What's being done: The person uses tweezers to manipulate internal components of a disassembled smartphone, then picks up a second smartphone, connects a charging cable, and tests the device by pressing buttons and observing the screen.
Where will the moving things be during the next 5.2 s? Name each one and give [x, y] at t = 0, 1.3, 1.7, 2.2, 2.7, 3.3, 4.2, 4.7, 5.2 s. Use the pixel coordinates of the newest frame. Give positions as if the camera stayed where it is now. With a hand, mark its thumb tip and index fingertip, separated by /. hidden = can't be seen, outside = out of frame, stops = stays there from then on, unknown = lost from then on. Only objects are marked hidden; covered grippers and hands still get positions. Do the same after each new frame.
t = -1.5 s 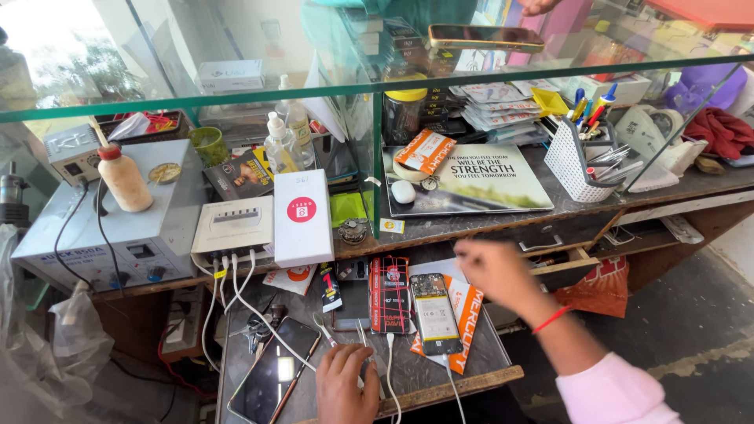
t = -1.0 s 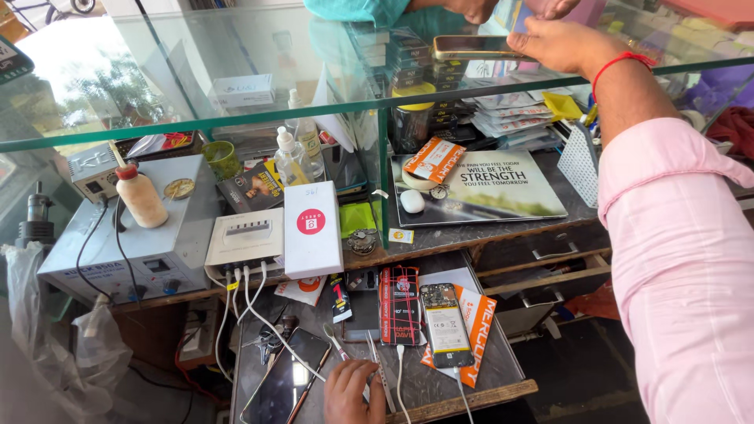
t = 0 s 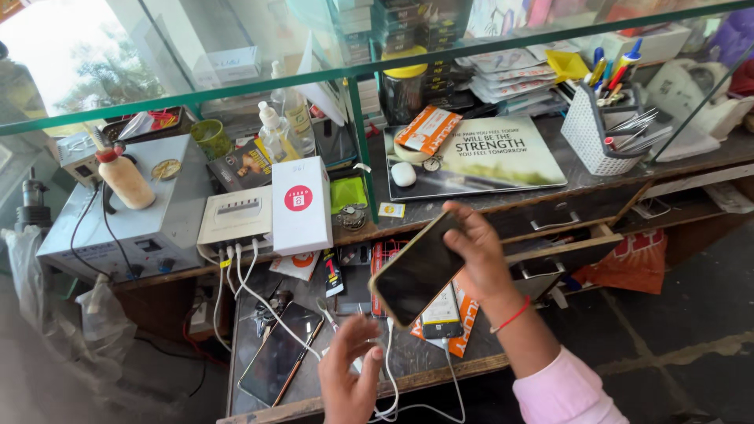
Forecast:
blue smartphone: [421, 267] [428, 287] [385, 291] [370, 290] [370, 289] [398, 293] [363, 282] [363, 279] [347, 297]
pastel patterned phone case: [421, 270] [428, 287] [385, 289] [370, 290] [370, 289] [398, 293] [363, 282] [363, 279] [349, 294]
left hand: [379, 347]/[361, 320] [402, 321]/[404, 299] [371, 315]/[352, 302] [337, 300]/[319, 287] [335, 296]/[320, 281] [390, 314]/[389, 297] [379, 302]/[360, 280] [375, 299]/[358, 275] [390, 312]/[316, 284]
right hand: [446, 236]/[445, 208] [458, 256]/[444, 232] [442, 265]/[415, 242] [427, 294]/[403, 267] [425, 295]/[401, 265] [425, 280]/[410, 260] [417, 300]/[392, 294] [413, 302]/[395, 301] [401, 317]/[382, 302]

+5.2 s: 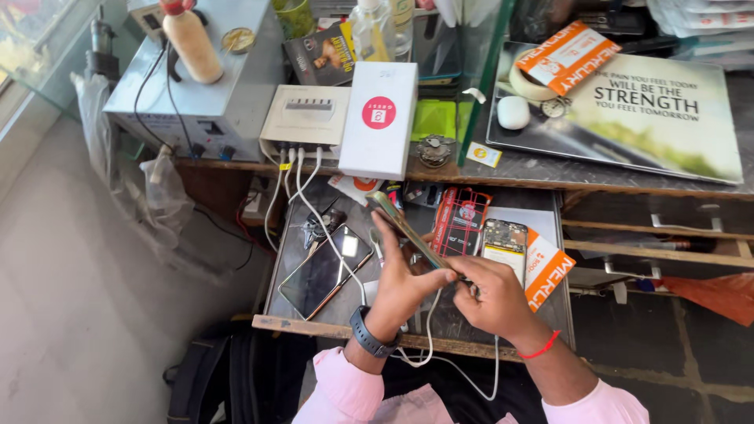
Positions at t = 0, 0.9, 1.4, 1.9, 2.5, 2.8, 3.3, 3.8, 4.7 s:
blue smartphone: [406, 239] [406, 237] [417, 248] [427, 254] [430, 261] [428, 261] [426, 263] [433, 249] [443, 246]
pastel patterned phone case: [409, 236] [408, 230] [417, 237] [423, 239] [423, 237] [423, 234] [425, 230] [451, 227] [501, 212]
left hand: [451, 274]/[376, 212] [411, 246]/[410, 210] [411, 243]/[430, 231] [416, 246]/[429, 228] [410, 244]/[441, 239] [412, 254]/[435, 233] [421, 261]/[434, 228] [428, 266]/[442, 228] [433, 274]/[448, 221]
right hand: [462, 283]/[446, 260] [444, 282]/[436, 249] [457, 279]/[447, 251] [464, 283]/[450, 257] [461, 277]/[455, 257] [468, 276]/[458, 253] [463, 260]/[465, 253] [488, 252]/[493, 243] [544, 229]/[546, 227]

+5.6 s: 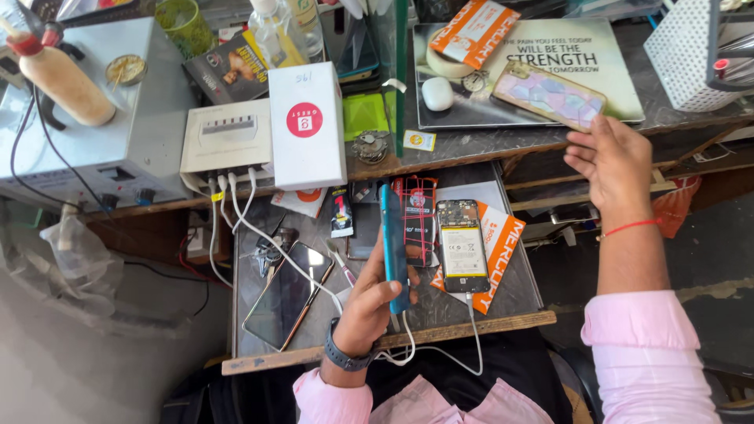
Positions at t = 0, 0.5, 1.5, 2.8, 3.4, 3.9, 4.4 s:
blue smartphone: [394, 247] [433, 247] [433, 272] [434, 263] [377, 344] [420, 353] [470, 317]
pastel patterned phone case: [549, 97] [426, 203] stops
white cable with yellow tag: [213, 250] [213, 250] [213, 250] [213, 250] outside [289, 374] [289, 374]
left hand: [396, 287]/[394, 223] [439, 316]/[393, 237] [268, 332]/[250, 315] [213, 309]/[200, 289] [212, 421]/outside [248, 355]/[239, 343] [285, 316]/[278, 312]
right hand: [599, 119]/[595, 115] [431, 283]/[417, 258] [432, 301]/[411, 268] [428, 294]/[413, 268] [384, 377]/[360, 361] [421, 385]/[397, 362] [468, 350]/[446, 327]

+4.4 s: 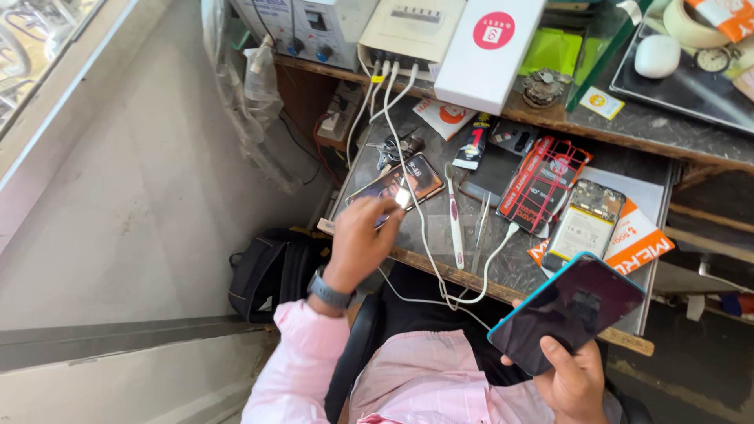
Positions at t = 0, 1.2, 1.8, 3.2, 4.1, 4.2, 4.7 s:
blue smartphone: [567, 313] [484, 297] [461, 281] [515, 311] [675, 319] [668, 317] [672, 322]
white charging cable: [391, 101] [349, 151] [327, 204] [402, 314] [474, 327] [484, 326] [480, 294]
white cable with yellow tag: [383, 274] [383, 274] [305, 265] [372, 269] stops
left hand: [400, 213]/[395, 206] [326, 185]/[330, 191] [302, 256]/[308, 254] [226, 288]/[222, 278] [570, 383]/[566, 372] [601, 372]/[592, 359] [618, 368]/[604, 352]
right hand: [547, 341]/[532, 309] [482, 319]/[466, 294] [448, 326]/[436, 275] [524, 361]/[470, 282] [721, 336]/[664, 282] [715, 327]/[657, 277] [720, 326]/[670, 276]

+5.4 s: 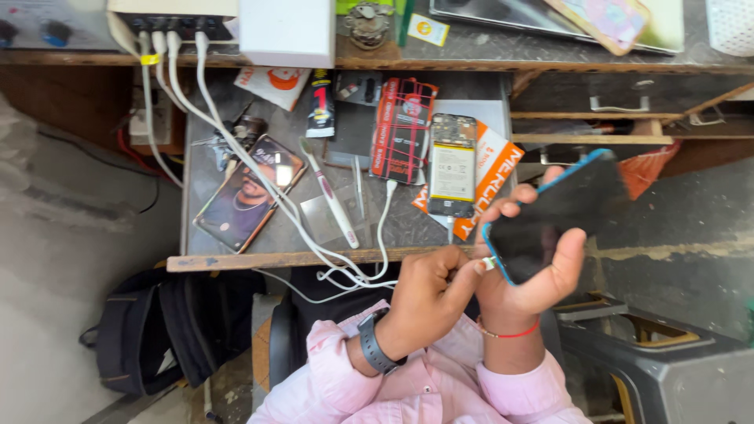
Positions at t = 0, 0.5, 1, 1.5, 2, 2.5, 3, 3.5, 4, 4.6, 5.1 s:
blue smartphone: [556, 217] [542, 214] [538, 211] [535, 214] [532, 213] [534, 214] [534, 219] [533, 216] [543, 217] stops
white charging cable: [342, 273] [319, 278] [316, 280] [314, 282] [313, 283] [311, 283] [312, 284] [312, 282] [318, 283] [328, 286] [329, 285]
left hand: [479, 265]/[465, 282] [468, 265]/[458, 273] [465, 267]/[454, 277] [465, 268]/[456, 275] [464, 269]/[455, 276] [471, 277]/[462, 271] [471, 275]/[461, 256] [469, 277]/[458, 263] [476, 277]/[459, 272] [465, 264]/[476, 263] [466, 265]/[477, 258]
right hand: [584, 234]/[550, 181] [558, 238]/[537, 187] [554, 237]/[529, 186] [554, 238]/[531, 187] [553, 235]/[527, 187] [556, 238]/[532, 185] [551, 242]/[534, 190] [548, 239]/[524, 196] [565, 236]/[540, 194] [557, 236]/[533, 195] [561, 238]/[534, 196]

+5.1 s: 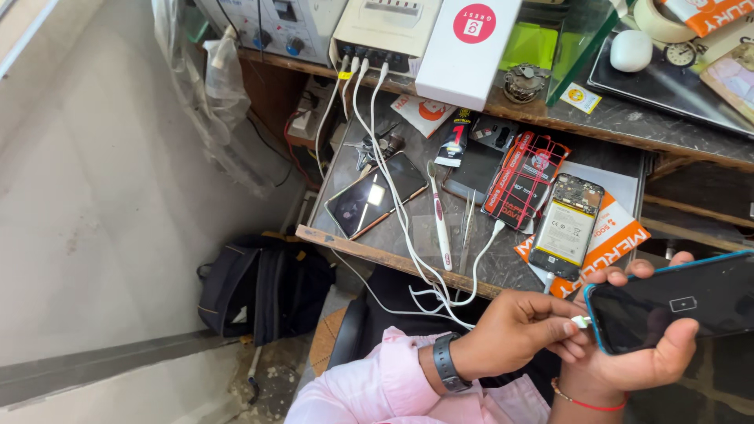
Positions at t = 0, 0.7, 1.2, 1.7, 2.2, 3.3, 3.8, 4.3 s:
blue smartphone: [674, 303] [674, 305] [677, 306] [604, 272] [601, 278] [611, 273] [649, 277] [644, 274]
white charging cable: [426, 293] [427, 293] [405, 303] [220, 283] [271, 309] [369, 268] [366, 267] [377, 265]
left hand: [571, 323]/[584, 322] [571, 325]/[582, 326] [295, 278]/[307, 256] [145, 341]/[144, 335] [167, 306]/[167, 304] [570, 310]/[555, 330] [575, 318]/[557, 339] [566, 323]/[544, 344]
right hand: [695, 332]/[670, 281] [692, 333]/[672, 281] [703, 333]/[683, 276] [614, 308]/[580, 250] [624, 309]/[579, 250] [668, 283]/[608, 235] [705, 307]/[628, 254] [706, 300]/[631, 231]

